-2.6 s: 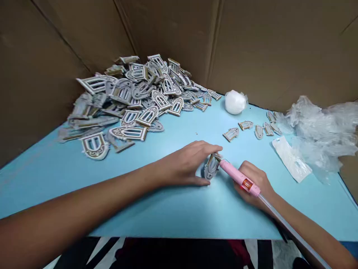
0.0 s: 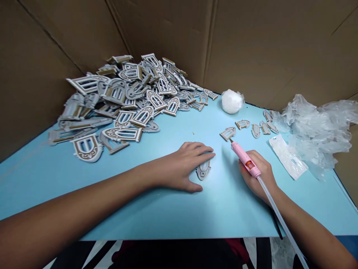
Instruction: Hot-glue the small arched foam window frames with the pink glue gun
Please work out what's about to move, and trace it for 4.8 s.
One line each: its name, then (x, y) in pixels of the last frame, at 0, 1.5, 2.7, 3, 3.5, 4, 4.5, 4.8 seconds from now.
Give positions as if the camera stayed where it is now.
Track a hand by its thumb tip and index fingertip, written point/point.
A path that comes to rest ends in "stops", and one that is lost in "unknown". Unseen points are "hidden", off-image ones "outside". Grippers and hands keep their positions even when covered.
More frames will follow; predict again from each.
pink glue gun: (246, 160) (246, 162) (303, 173) stops
small arched foam window frame: (204, 169) (226, 144) (234, 147) (240, 131) (241, 128) (247, 123) hidden hidden
small arched foam window frame: hidden (178, 124) (198, 157) stops
left hand: (200, 189)/(216, 157) (176, 129)/(176, 118) (226, 148)/(234, 143) (233, 135)/(241, 131) (233, 130)/(243, 124) (244, 127)/(246, 120) (252, 124)/(253, 118) (255, 125)/(255, 119)
right hand: (243, 164)/(241, 165) (244, 165)/(241, 166) (291, 181)/(295, 173) (322, 219)/(321, 218) (254, 162)/(255, 156) (255, 127)/(262, 120) (258, 125)/(262, 122) (258, 117)/(263, 117)

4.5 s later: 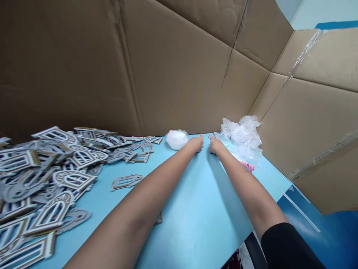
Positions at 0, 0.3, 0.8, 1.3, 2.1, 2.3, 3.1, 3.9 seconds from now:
left hand: (204, 149)/(202, 144) (206, 149)/(204, 144) (221, 144)/(222, 136) (233, 144)/(232, 140) (223, 144)/(221, 142) (223, 146)/(221, 143) (225, 139)/(224, 135) (216, 141)/(215, 139)
right hand: (208, 148)/(211, 144) (206, 142)/(209, 141) (243, 142)/(236, 134) (241, 147)/(233, 136) (241, 145)/(236, 145) (246, 156)/(238, 150) (248, 146)/(248, 143) (254, 138)/(255, 140)

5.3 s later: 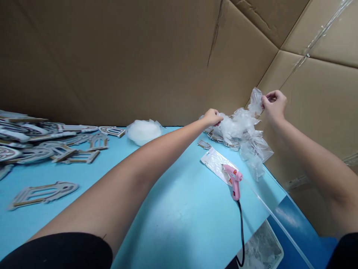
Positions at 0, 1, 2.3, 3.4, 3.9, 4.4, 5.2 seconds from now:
crumpled clear plastic wrap: (241, 129) (239, 129) (237, 126) (237, 124) (233, 123) (239, 124) (233, 125)
left hand: (224, 118)/(221, 121) (226, 112)/(226, 109) (218, 120)/(219, 119) (224, 126)/(226, 123) unknown
right hand: (261, 96)/(263, 99) (245, 157)/(243, 157) (267, 141)/(268, 141) (261, 168)/(253, 151) (267, 156)/(262, 150) (269, 94)/(268, 88) (241, 106)/(242, 92)

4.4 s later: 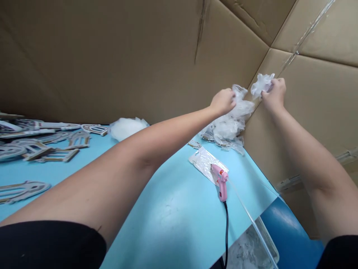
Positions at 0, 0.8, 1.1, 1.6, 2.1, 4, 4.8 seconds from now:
small arched foam window frame: (22, 191) hidden hidden hidden hidden outside outside
crumpled clear plastic wrap: (230, 123) (223, 124) (224, 126) (220, 127) (220, 127) (117, 165) (117, 165)
left hand: (232, 104)/(234, 103) (217, 106)/(219, 98) (209, 117)/(225, 105) (189, 129)/(208, 118) (181, 129)/(198, 119) outside/(54, 166) outside/(10, 218)
right hand: (260, 92)/(259, 86) (231, 104)/(233, 90) (233, 112)/(231, 93) (230, 123)/(229, 117) (245, 123)/(241, 124) unknown

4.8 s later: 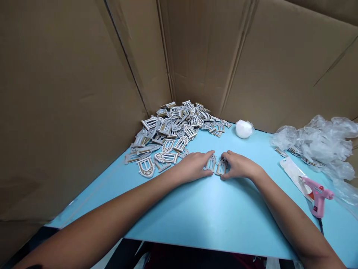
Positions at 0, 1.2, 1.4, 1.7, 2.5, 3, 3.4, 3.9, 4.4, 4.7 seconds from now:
small arched foam window frame: (222, 166) (229, 163) stops
small arched foam window frame: (211, 163) (220, 162) stops
small arched foam window frame: (216, 133) (216, 133) (215, 131) (233, 145) (231, 184) stops
small arched foam window frame: hidden (181, 150) (181, 150) (185, 154) (196, 184) (218, 181) stops
small arched foam window frame: hidden hidden hidden hidden hidden (162, 170) (161, 172) (185, 173) (206, 176) (205, 181)
left hand: (210, 172)/(213, 153) (207, 172)/(213, 157) (209, 169)/(212, 154) (189, 160)/(189, 151) (202, 176)/(204, 170) (214, 173)/(209, 168) (182, 144)/(178, 143) (203, 153)/(203, 149) (206, 153)/(206, 149) (219, 169)/(221, 151)
right hand: (222, 180)/(221, 163) (219, 158)/(217, 151) (221, 141)/(215, 137) (232, 148)/(231, 150) (235, 195)/(231, 200) (227, 181)/(227, 183) (151, 220)/(148, 195) (190, 189)/(186, 192) (191, 198)/(195, 198) (230, 130)/(230, 134)

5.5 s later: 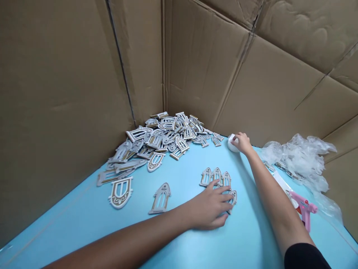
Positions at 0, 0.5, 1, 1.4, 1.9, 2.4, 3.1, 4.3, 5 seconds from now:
small translucent white sheets: (234, 140) (240, 138) (209, 171) (203, 170) (202, 170) (199, 168) (197, 165) (208, 173) (207, 172)
left hand: (226, 216)/(231, 211) (219, 178)/(220, 171) (216, 175)/(217, 170) (219, 173)/(210, 173) (211, 172)/(208, 179) (204, 170)/(203, 174) (205, 168)/(202, 171) (211, 178)/(209, 183) (210, 179)/(208, 182)
right hand: (232, 142)/(232, 143) (239, 133)/(241, 138) (213, 173)/(210, 164) (211, 175)/(209, 172) (212, 174)/(212, 173) (208, 176)/(208, 174) (207, 179)/(209, 177) (216, 174)/(213, 174) (217, 176)/(214, 175)

